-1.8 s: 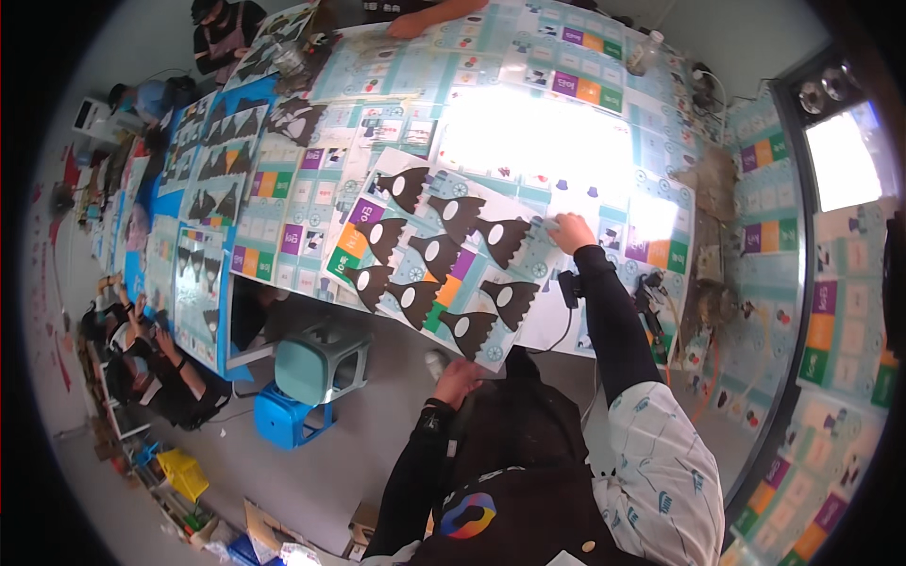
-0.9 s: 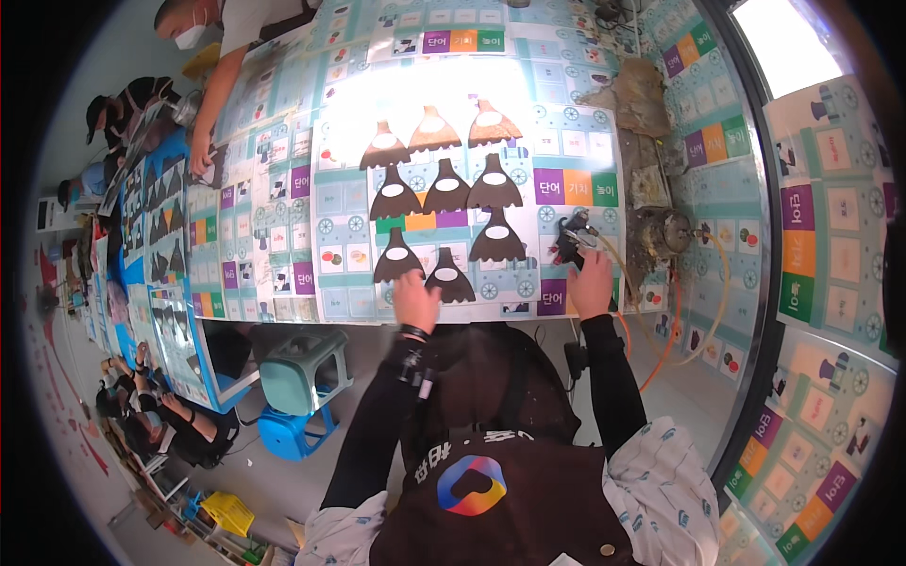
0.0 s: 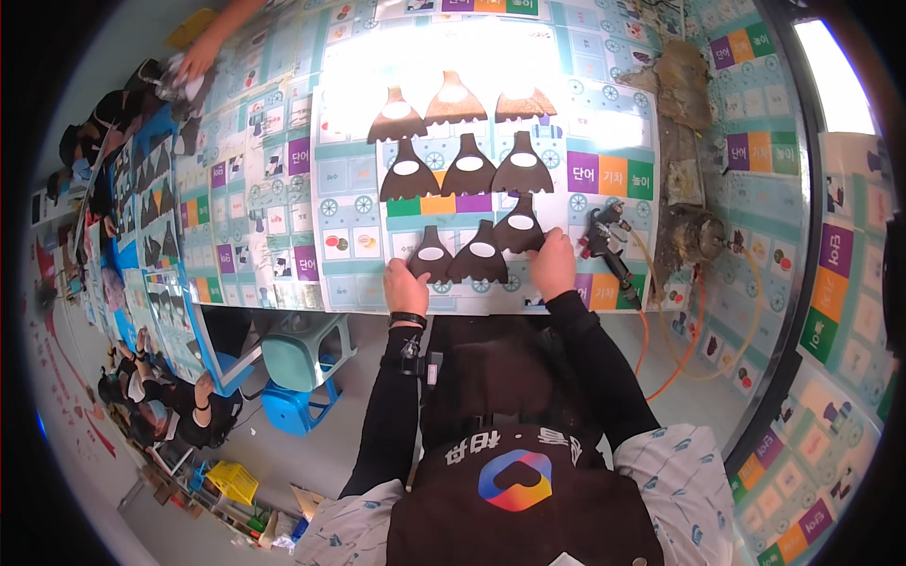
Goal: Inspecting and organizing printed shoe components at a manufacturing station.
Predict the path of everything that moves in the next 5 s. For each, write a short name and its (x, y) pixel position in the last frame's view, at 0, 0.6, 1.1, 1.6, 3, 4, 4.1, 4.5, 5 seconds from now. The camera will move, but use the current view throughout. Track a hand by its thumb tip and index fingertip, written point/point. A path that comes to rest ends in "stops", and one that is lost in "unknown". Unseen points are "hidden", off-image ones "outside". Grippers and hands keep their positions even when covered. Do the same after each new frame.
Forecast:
spray gun with hose: (607, 238) (607, 238) (605, 236) (591, 255) (559, 263) (566, 267) (565, 272) (550, 265) (554, 272)
brown shoe piece with white oval: (430, 259) (405, 247) stops
brown shoe piece with white oval: (478, 258) (486, 267) (456, 240) stops
brown shoe piece with white oval: (518, 229) (530, 253) stops
left hand: (424, 273)/(402, 261) (477, 266)/(470, 243) (491, 255)/(483, 239) (511, 260)/(500, 252) stops
right hand: (533, 251)/(547, 241) (556, 266)/(561, 261) (587, 262)/(601, 243) (594, 269)/(591, 257) (566, 278)/(563, 273) (575, 281)/(573, 273) (575, 283)/(572, 276) (560, 280)/(556, 272) (567, 285)/(562, 275)

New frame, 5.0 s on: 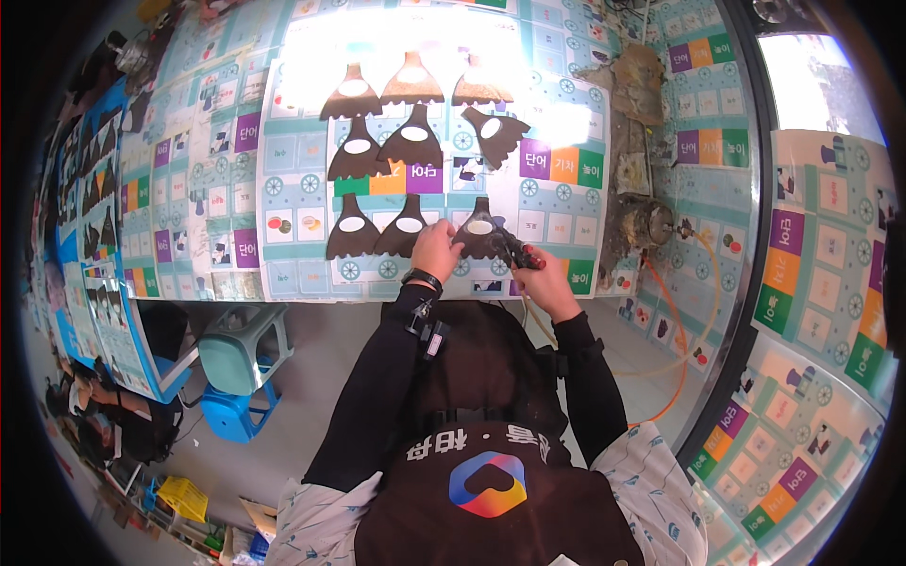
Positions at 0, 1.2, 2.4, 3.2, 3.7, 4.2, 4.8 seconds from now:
spray gun with hose: (515, 250) (524, 243) (449, 237) (459, 241) (465, 241) (450, 250) (449, 250)
left hand: (461, 246)/(451, 236) (459, 247)/(452, 235) (408, 251)/(392, 253) stops
right hand: (519, 271)/(514, 261) (520, 268)/(516, 257) (452, 261)/(450, 252) (458, 267)/(457, 253) (467, 264)/(467, 250) (454, 268)/(452, 260) (453, 271)/(450, 261)

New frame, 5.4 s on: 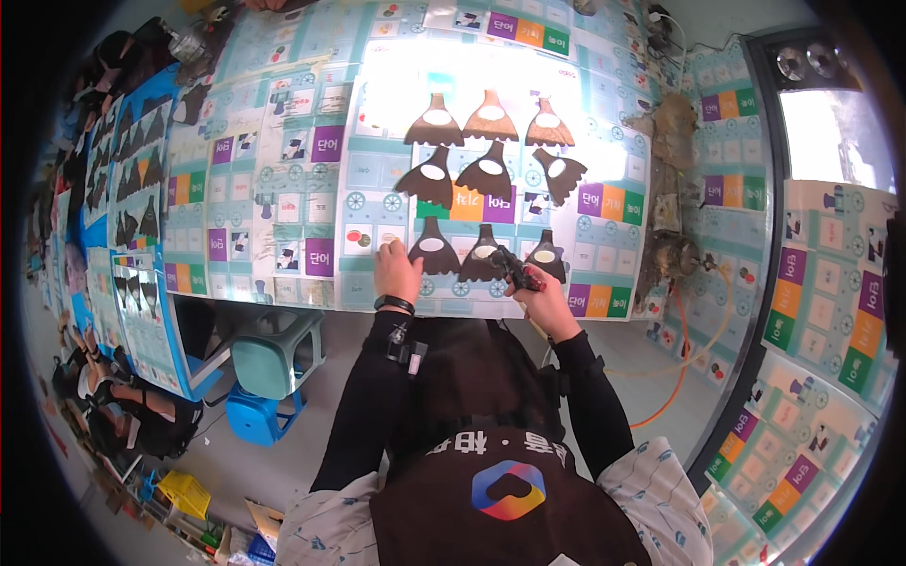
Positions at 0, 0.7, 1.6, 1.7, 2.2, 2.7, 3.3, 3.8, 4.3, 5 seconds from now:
spray gun with hose: (515, 270) (466, 251) (465, 259) (463, 261) (468, 257) (463, 267) (483, 270) (507, 240) (487, 205) (475, 196)
brown shoe piece with white oval: (429, 178) (429, 178) (429, 178) (429, 178) (429, 178) (429, 178) (429, 178) (422, 174) (445, 195) (445, 194)
right hand: (517, 292)/(514, 281) (466, 273)/(468, 261) (468, 278)/(470, 263) (466, 282)/(468, 266) (475, 277)/(476, 266) (470, 284)/(466, 269) (488, 292)/(484, 275) (510, 266)/(505, 256) (486, 228)/(481, 217) (473, 216)/(474, 203)

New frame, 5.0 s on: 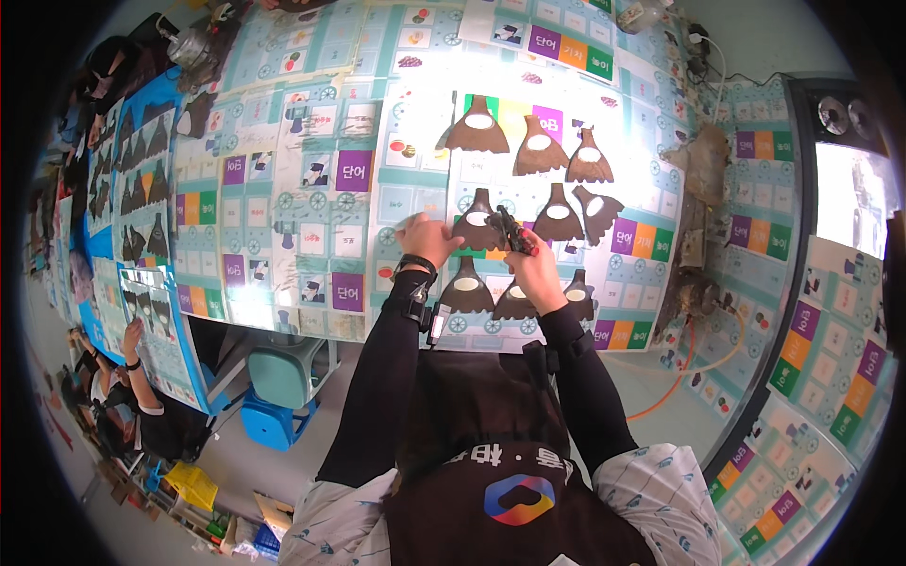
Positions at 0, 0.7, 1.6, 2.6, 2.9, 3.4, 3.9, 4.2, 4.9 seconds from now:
spray gun with hose: (512, 233) (517, 239) (518, 245) (616, 271) (621, 264) (569, 235) (565, 234) (564, 236) (575, 238)
brown shoe piece with white oval: (477, 224) (477, 224) (477, 224) (459, 213) (449, 216) stops
left hand: (459, 243)/(445, 242) (459, 243)/(445, 241) (460, 242)/(444, 240) (447, 225)/(432, 220) (538, 226)/(523, 222) (513, 245)/(492, 244) stops
right hand: (510, 256)/(510, 240) (519, 263)/(515, 245) (519, 265)/(519, 252) (612, 296)/(608, 283) (616, 284)/(611, 271) (569, 255)/(562, 246) (566, 254)/(560, 246) (567, 256)/(561, 248) (579, 258)/(572, 240)

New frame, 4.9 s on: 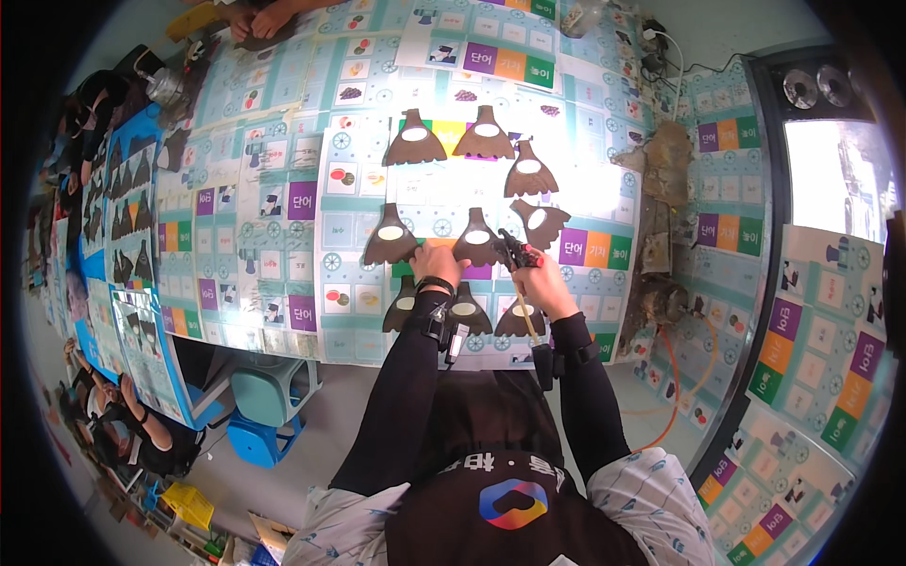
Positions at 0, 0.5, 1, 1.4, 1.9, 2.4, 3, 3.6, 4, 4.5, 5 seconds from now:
spray gun with hose: (517, 252) (520, 250) (500, 258) (528, 257) (612, 281) (614, 283) (567, 247) (565, 254) (571, 256) stops
brown shoe piece with white oval: (541, 222) (541, 222) (541, 222) (541, 222) (541, 222) (548, 222) (536, 242) stops
left hand: (467, 262)/(446, 258) (468, 263)/(446, 259) (467, 263)/(446, 259) (467, 260)/(448, 257) (516, 248)/(492, 232) (526, 244)/(511, 245) (511, 256)/(496, 258) stops
right hand: (520, 273)/(515, 254) (522, 268)/(520, 255) (502, 282)/(500, 276) (529, 280)/(524, 268) (608, 302)/(603, 286) (610, 303)/(606, 288) (564, 268)/(562, 262) (566, 275)/(562, 271) (572, 279)/(568, 273) (576, 275)/(571, 271) (570, 279)/(566, 274)

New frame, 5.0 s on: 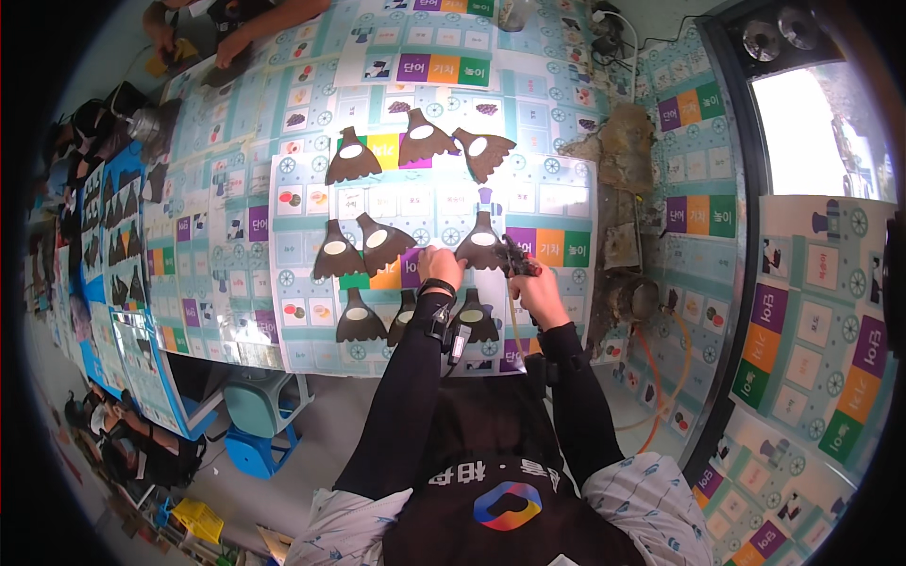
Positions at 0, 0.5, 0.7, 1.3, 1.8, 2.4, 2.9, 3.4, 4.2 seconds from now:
spray gun with hose: (517, 260) (518, 263) (528, 261) (578, 280) (569, 255) (517, 181) (512, 187) (521, 186) (533, 186)
brown shoe piece with white oval: (483, 151) (483, 151) (483, 151) (484, 148) (489, 180) (489, 186) stops
left hand: (465, 260)/(450, 263) (465, 262)/(451, 262) (463, 260)/(448, 262) (491, 170)/(463, 163) (478, 200)/(463, 196) (476, 207)/(462, 202) stops
right hand: (517, 281)/(514, 276) (520, 285)/(515, 279) (528, 283)/(524, 275) (572, 305)/(566, 283) (565, 278)/(558, 261) (520, 204)/(519, 202) (519, 208)/(518, 209) (528, 207)/(525, 207) (537, 205)/(536, 211)

